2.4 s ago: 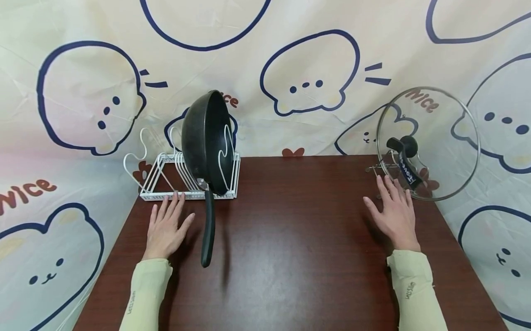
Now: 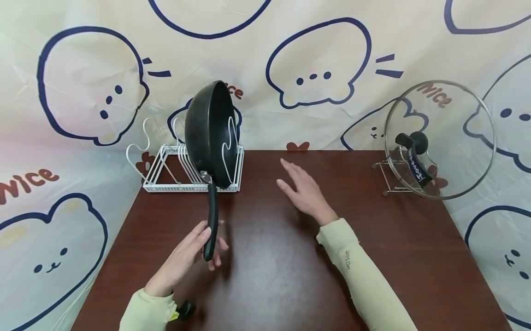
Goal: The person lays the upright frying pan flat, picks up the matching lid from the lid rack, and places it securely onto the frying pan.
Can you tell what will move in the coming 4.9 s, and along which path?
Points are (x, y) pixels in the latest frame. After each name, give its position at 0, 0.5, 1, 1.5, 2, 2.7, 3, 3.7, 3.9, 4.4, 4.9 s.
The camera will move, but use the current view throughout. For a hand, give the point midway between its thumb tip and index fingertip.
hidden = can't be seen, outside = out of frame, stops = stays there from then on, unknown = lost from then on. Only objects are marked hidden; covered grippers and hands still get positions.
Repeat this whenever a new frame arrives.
left hand: (212, 227) (216, 232) (218, 237) stops
right hand: (274, 171) (250, 176) (227, 188) (209, 196) (198, 194) (192, 190) (193, 191) (196, 193) stops

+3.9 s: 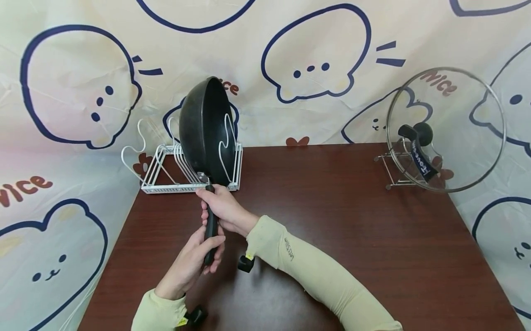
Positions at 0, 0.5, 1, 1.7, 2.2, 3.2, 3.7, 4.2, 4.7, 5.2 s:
black frying pan: (207, 135) (206, 134) (207, 135) (207, 134) (204, 129) (196, 115) (192, 108) (188, 100) (184, 92) (175, 84)
left hand: (217, 237) (217, 238) (217, 241) (216, 245) (215, 242) (210, 243) (208, 245) (206, 247) (203, 249) (198, 251)
right hand: (192, 194) (193, 195) (193, 195) (194, 195) (192, 193) (184, 188) (180, 188) (176, 188) (173, 187) (165, 187)

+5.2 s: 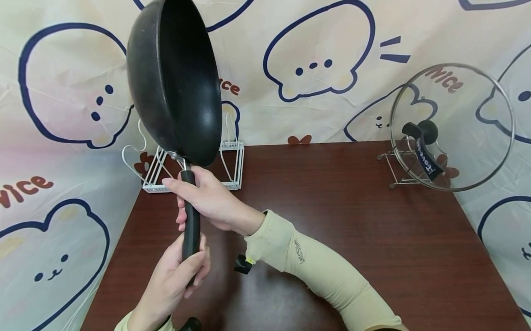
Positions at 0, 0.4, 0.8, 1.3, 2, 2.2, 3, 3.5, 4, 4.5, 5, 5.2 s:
black frying pan: (175, 83) (177, 82) (192, 92) (211, 102) (234, 109) (241, 111) (255, 117) (269, 121) (281, 127) (292, 132) (297, 137) (299, 140)
left hand: (199, 252) (197, 254) (205, 250) (217, 248) (232, 249) (235, 249) (247, 250) (256, 250) (265, 250) (269, 249) (266, 247) (265, 247)
right hand: (165, 188) (166, 186) (178, 186) (193, 187) (213, 185) (217, 185) (229, 185) (240, 185) (251, 188) (258, 189) stops

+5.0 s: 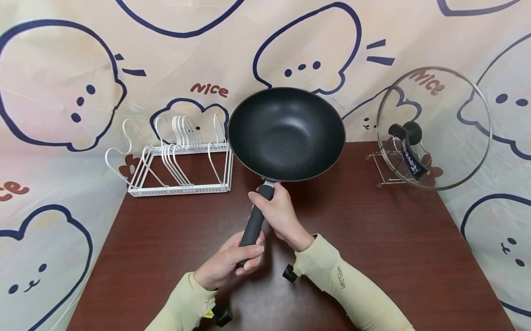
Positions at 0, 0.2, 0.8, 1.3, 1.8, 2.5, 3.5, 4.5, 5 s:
black frying pan: (286, 139) (288, 141) (289, 139) (287, 143) (287, 146) (286, 150) (287, 153) (287, 156) (288, 157)
right hand: (249, 192) (249, 192) (248, 193) (248, 194) (248, 197) (249, 200) (251, 201) stops

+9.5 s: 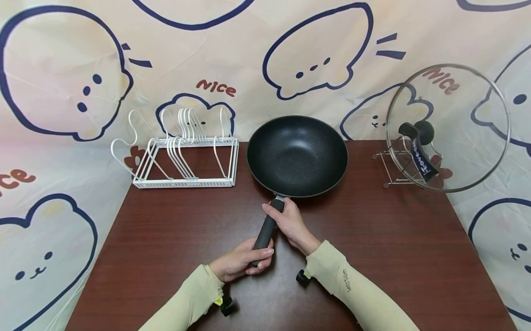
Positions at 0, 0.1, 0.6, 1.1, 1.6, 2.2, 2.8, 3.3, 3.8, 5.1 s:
left hand: (265, 253) (265, 253) (265, 253) (266, 253) (265, 253) (265, 254) (273, 240) (267, 245) stops
right hand: (261, 205) (261, 205) (261, 204) (261, 204) (261, 204) (263, 205) (264, 205) (269, 207) (278, 211) (345, 167)

